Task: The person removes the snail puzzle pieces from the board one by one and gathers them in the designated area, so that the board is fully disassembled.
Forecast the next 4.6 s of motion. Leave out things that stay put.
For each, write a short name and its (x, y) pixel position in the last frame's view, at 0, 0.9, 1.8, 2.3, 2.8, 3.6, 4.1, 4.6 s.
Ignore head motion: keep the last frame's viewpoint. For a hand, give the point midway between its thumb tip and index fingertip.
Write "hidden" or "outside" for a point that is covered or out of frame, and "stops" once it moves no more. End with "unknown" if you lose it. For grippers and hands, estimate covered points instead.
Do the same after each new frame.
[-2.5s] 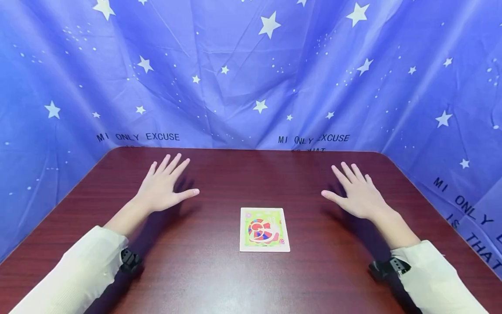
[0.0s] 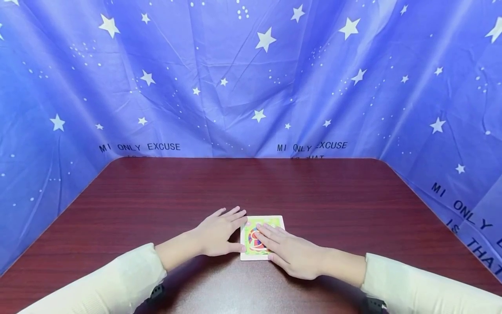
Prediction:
left hand: (251, 235) (250, 237) (253, 233) (253, 234) (252, 229) stops

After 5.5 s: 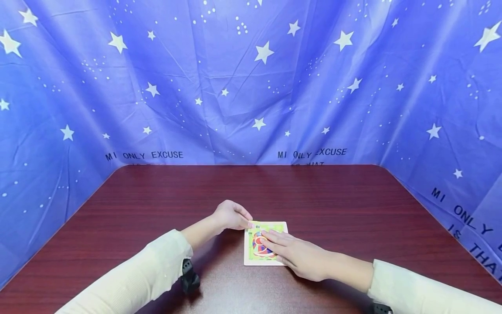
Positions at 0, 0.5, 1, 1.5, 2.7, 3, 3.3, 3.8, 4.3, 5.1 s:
green corner puzzle piece with pink flower: (253, 226) (246, 222) (230, 219) (211, 212) (190, 208) stops
left hand: (255, 226) (246, 219) (231, 215) (212, 209) (191, 206) stops

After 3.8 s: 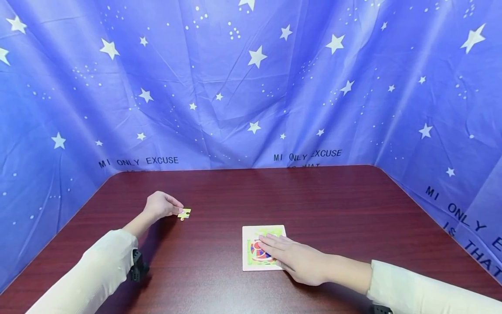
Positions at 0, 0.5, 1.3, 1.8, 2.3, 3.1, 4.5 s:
left hand: (184, 212) (184, 212) (184, 211) (185, 208) (217, 212) (258, 231) (262, 234)

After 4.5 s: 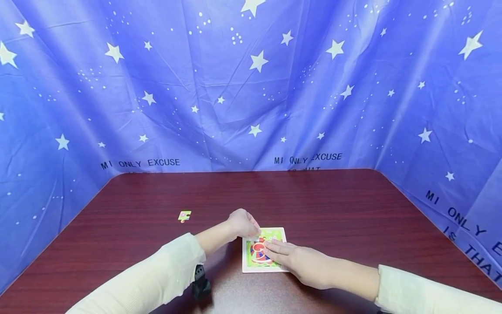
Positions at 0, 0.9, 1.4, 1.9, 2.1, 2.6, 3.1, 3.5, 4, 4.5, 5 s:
green edge puzzle piece with two tabs: (264, 234) (261, 227) (247, 225) (225, 219) (218, 217) (205, 212) stops
left hand: (262, 236) (260, 229) (245, 224) (222, 218) (215, 217) (202, 213) (199, 215) stops

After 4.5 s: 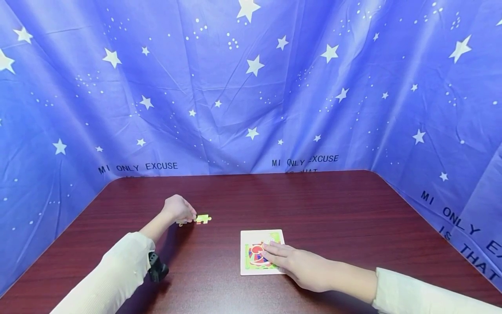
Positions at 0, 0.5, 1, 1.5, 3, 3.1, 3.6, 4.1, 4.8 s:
green corner puzzle piece: (275, 237) (275, 237) (275, 237) (275, 237) (275, 237) (274, 238) (274, 237) (275, 236) (261, 230)
left hand: (197, 218) (200, 220) (198, 220) (205, 217) (272, 234) (272, 233) (273, 235) (276, 234) (261, 227)

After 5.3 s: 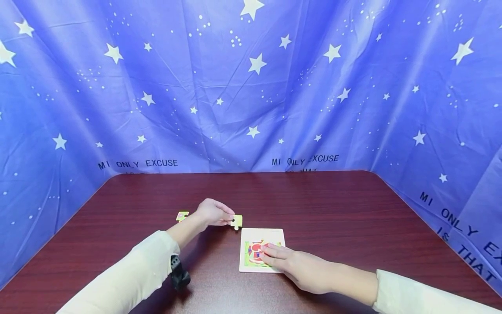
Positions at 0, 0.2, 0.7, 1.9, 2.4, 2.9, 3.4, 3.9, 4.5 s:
green corner puzzle piece: (237, 221) (229, 218) (220, 213) stops
left hand: (236, 219) (229, 215) (219, 210) (219, 212) (217, 211) (226, 214) (245, 235) (251, 248) (251, 250)

